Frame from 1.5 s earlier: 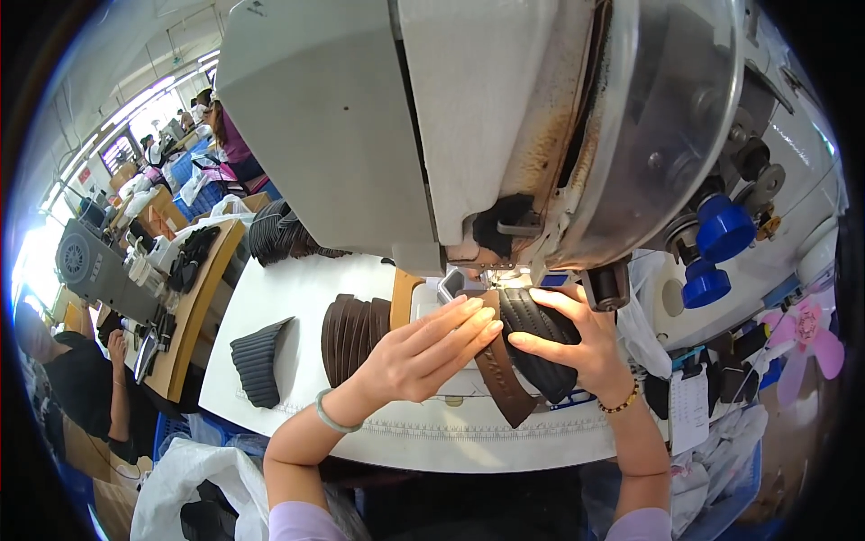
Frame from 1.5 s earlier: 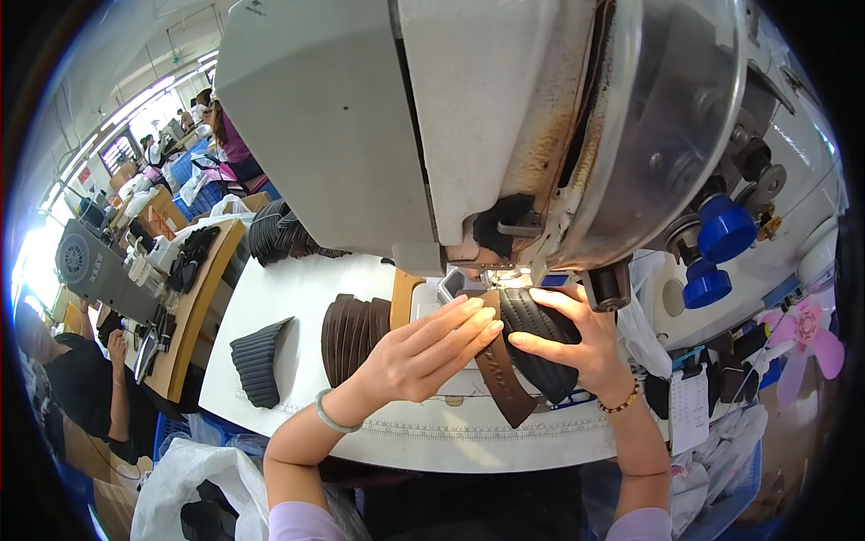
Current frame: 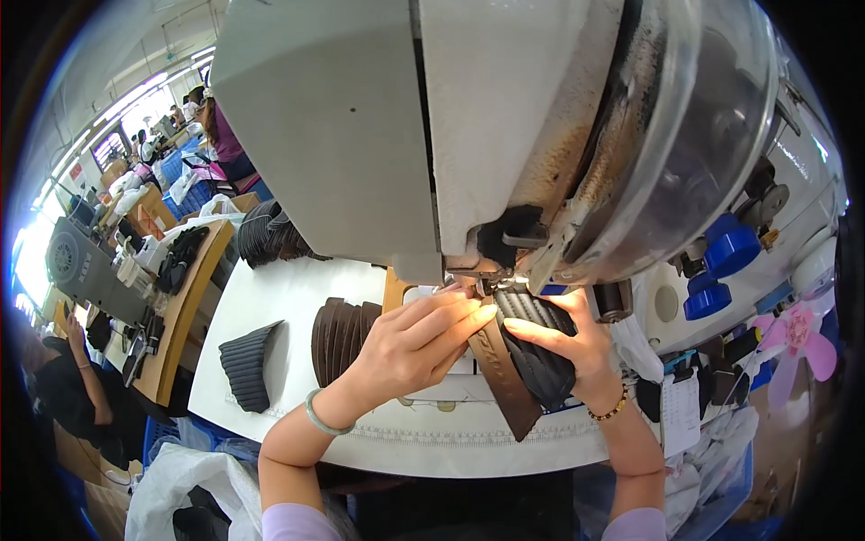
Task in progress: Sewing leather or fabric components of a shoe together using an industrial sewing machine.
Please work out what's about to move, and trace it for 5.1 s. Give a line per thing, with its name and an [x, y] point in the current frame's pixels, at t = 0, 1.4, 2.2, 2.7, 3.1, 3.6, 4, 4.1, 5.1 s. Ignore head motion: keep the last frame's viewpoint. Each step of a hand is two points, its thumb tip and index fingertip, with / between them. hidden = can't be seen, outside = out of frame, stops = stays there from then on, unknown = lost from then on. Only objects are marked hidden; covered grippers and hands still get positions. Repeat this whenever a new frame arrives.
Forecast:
brown curved leather strip: [501, 376] [510, 374] [502, 374] [510, 376] [499, 365] [495, 351] [476, 329] [488, 342] [482, 303]
black ribbed shoe panel: [539, 345] [521, 333] [515, 328] [518, 320] [515, 312] [517, 307] [511, 318] stops
left hand: [463, 337]/[483, 311] [459, 350]/[487, 322] [465, 368]/[487, 337] [465, 366]/[492, 344] [459, 357]/[485, 322] [462, 340]/[483, 310] [457, 348]/[478, 304] [457, 360]/[488, 319] [469, 345]/[485, 313]
right hand: [522, 349]/[507, 325] [519, 354]/[519, 345] [517, 357]/[514, 346] [520, 358]/[515, 346] [514, 349]/[505, 334] [526, 338]/[509, 322] [509, 341]/[507, 335] [511, 341]/[508, 334] [513, 333]/[510, 320]

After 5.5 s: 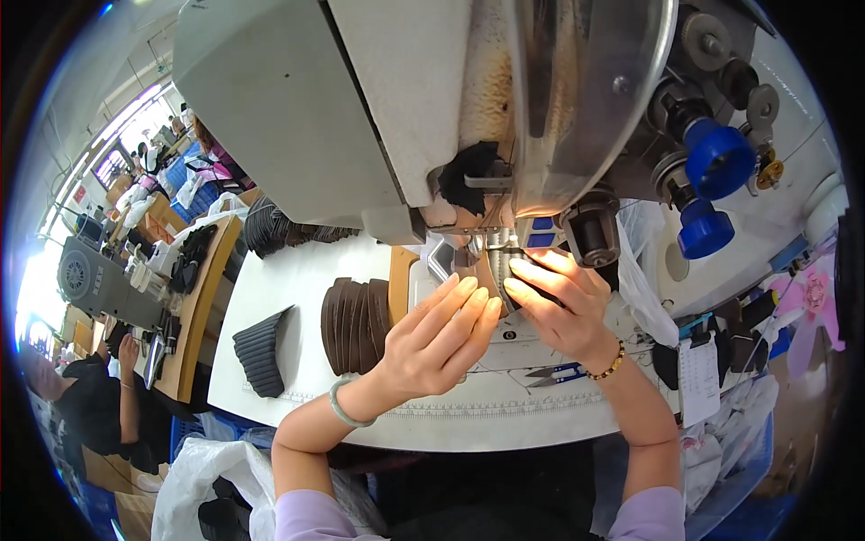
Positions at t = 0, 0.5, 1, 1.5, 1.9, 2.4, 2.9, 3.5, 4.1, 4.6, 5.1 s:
brown curved leather strip: [481, 275] [481, 271] [483, 269] [482, 267] [483, 261] hidden hidden hidden [605, 299] [454, 306] hidden
black ribbed shoe panel: [514, 275] [530, 280] [530, 277] [533, 274] [534, 269] [550, 276] [555, 277] [558, 285] [577, 357] [458, 382] [262, 345]
left hand: [481, 313]/[491, 301] [482, 315]/[491, 310] [479, 311]/[490, 303] [468, 295]/[482, 284] [473, 295]/[483, 283] [477, 286]/[468, 271] [475, 279]/[471, 267] [465, 287]/[438, 250] [515, 399]/[512, 357] [448, 397]/[429, 401] [251, 345]/[227, 338]
right hand: [515, 298]/[509, 286] [525, 316]/[539, 255] [526, 307]/[537, 259] [521, 305]/[539, 265] [524, 290]/[540, 245] [534, 266]/[553, 226] [530, 264]/[543, 241] [574, 243]/[576, 224] [583, 356]/[596, 324] [561, 345]/[548, 325] [571, 176]/[576, 158]

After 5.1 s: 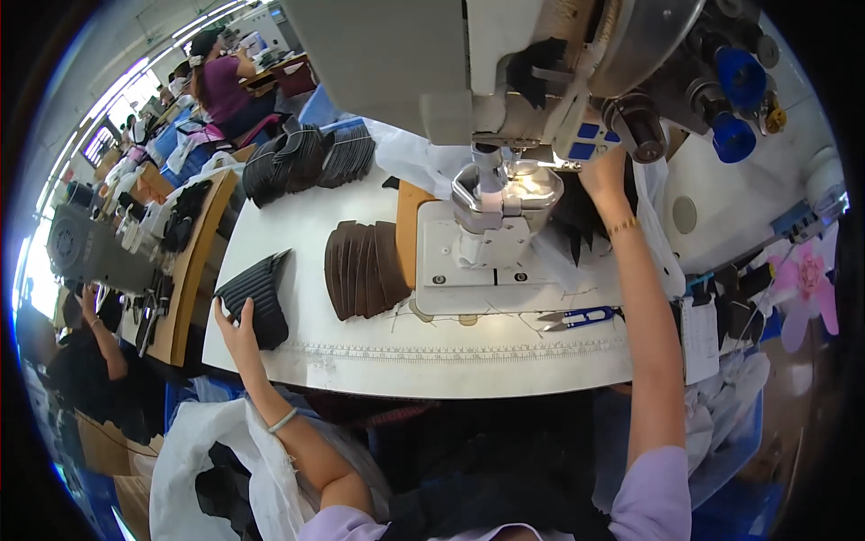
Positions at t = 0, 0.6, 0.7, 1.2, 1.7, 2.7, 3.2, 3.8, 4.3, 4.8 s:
brown curved leather strip: hidden hidden [378, 262] [380, 251] [441, 263] [458, 256] [478, 277] [507, 277] [510, 281] [516, 276]
black ribbed shoe panel: hidden hidden hidden [596, 270] [535, 253] [543, 248] [538, 250] [543, 252] stops
left hand: [247, 301]/[222, 295] [352, 270]/[349, 258] [384, 258]/[372, 241] [384, 257]/[371, 241] [431, 264]/[463, 251] [461, 251]/[452, 201] [444, 265]/[480, 230] [470, 264]/[495, 224] [471, 262]/[502, 224] [465, 244]/[503, 210]
right hand: [576, 135]/[581, 118] [586, 152]/[589, 149] [587, 147]/[589, 147] [577, 287]/[604, 279] [582, 239]/[570, 214] [554, 261]/[538, 229] [546, 259]/[529, 239] [546, 262]/[530, 244] [546, 264]/[531, 246] [537, 260]/[537, 230]

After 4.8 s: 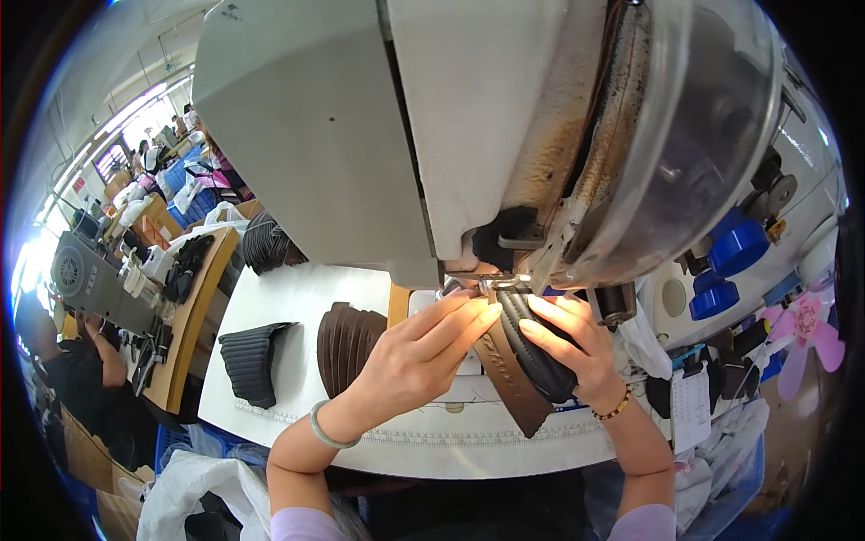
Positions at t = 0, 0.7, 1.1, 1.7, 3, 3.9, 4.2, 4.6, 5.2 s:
brown curved leather strip: [503, 372] [509, 368] [514, 375] [519, 379] [509, 374] [502, 357] [500, 346] [499, 341] [498, 334]
black ribbed shoe panel: [538, 346] [539, 345] [531, 333] [527, 326] [519, 323] [516, 311] [515, 306] [516, 314] [516, 316]
left hand: [455, 339]/[493, 311] [464, 339]/[493, 319] [474, 357]/[493, 322] [469, 364]/[495, 334] [470, 373]/[490, 340] [465, 350]/[486, 325] [464, 342]/[488, 313] [476, 344]/[490, 321] [462, 361]/[490, 337]
right hand: [526, 351]/[526, 326] [525, 350]/[525, 326] [533, 351]/[525, 340] [530, 362]/[524, 349] [521, 356]/[516, 341] [527, 348]/[515, 334] [521, 336]/[513, 322] [523, 339]/[516, 324] [524, 339]/[514, 329]

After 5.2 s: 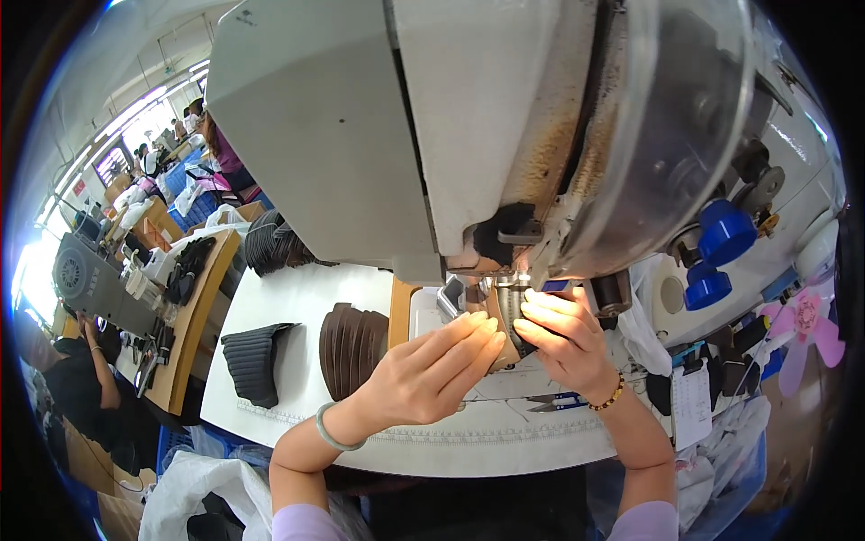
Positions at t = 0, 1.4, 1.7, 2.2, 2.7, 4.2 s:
brown curved leather strip: [499, 331] [490, 306] [495, 306] [489, 304] [490, 292] hidden
black ribbed shoe panel: [516, 314] [524, 312] [541, 310] [536, 307] [540, 300] [555, 306]
left hand: [463, 359]/[491, 335] [482, 340]/[491, 334] [484, 340]/[493, 334] [475, 332]/[491, 326] [478, 318]/[487, 306] [468, 309]/[475, 294]
right hand: [525, 336]/[515, 326] [515, 325]/[513, 319] [526, 349]/[540, 290] [524, 340]/[540, 300] [523, 328]/[544, 293] [554, 305]/[572, 258]

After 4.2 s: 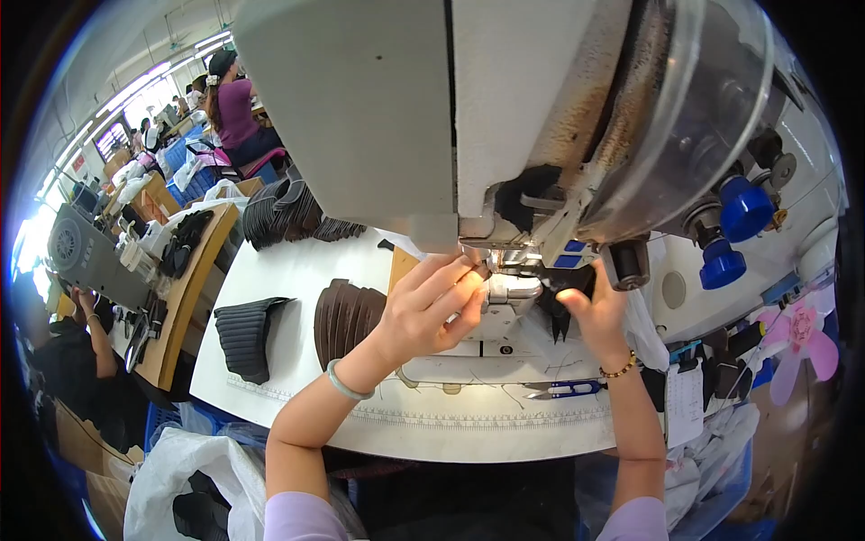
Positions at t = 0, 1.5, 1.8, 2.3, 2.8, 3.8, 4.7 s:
black ribbed shoe panel: [558, 291] [253, 329] stops
brown curved leather strip: hidden hidden hidden [370, 316] [369, 315] [472, 338] [463, 326]
black ribbed shoe panel: hidden hidden [609, 268] [590, 319] [640, 301] [516, 332] [535, 321]
left hand: [469, 290]/[478, 275] [233, 322]/[205, 306] [340, 318]/[329, 308] [374, 315]/[342, 284] [381, 324]/[359, 304] [468, 338]/[492, 336] [433, 333]/[477, 294]
right hand: [556, 290]/[575, 245] [605, 292]/[618, 251] [605, 282]/[618, 255] [606, 350]/[612, 319] [666, 340]/[685, 311] [539, 366]/[517, 324] [530, 333]/[520, 307]

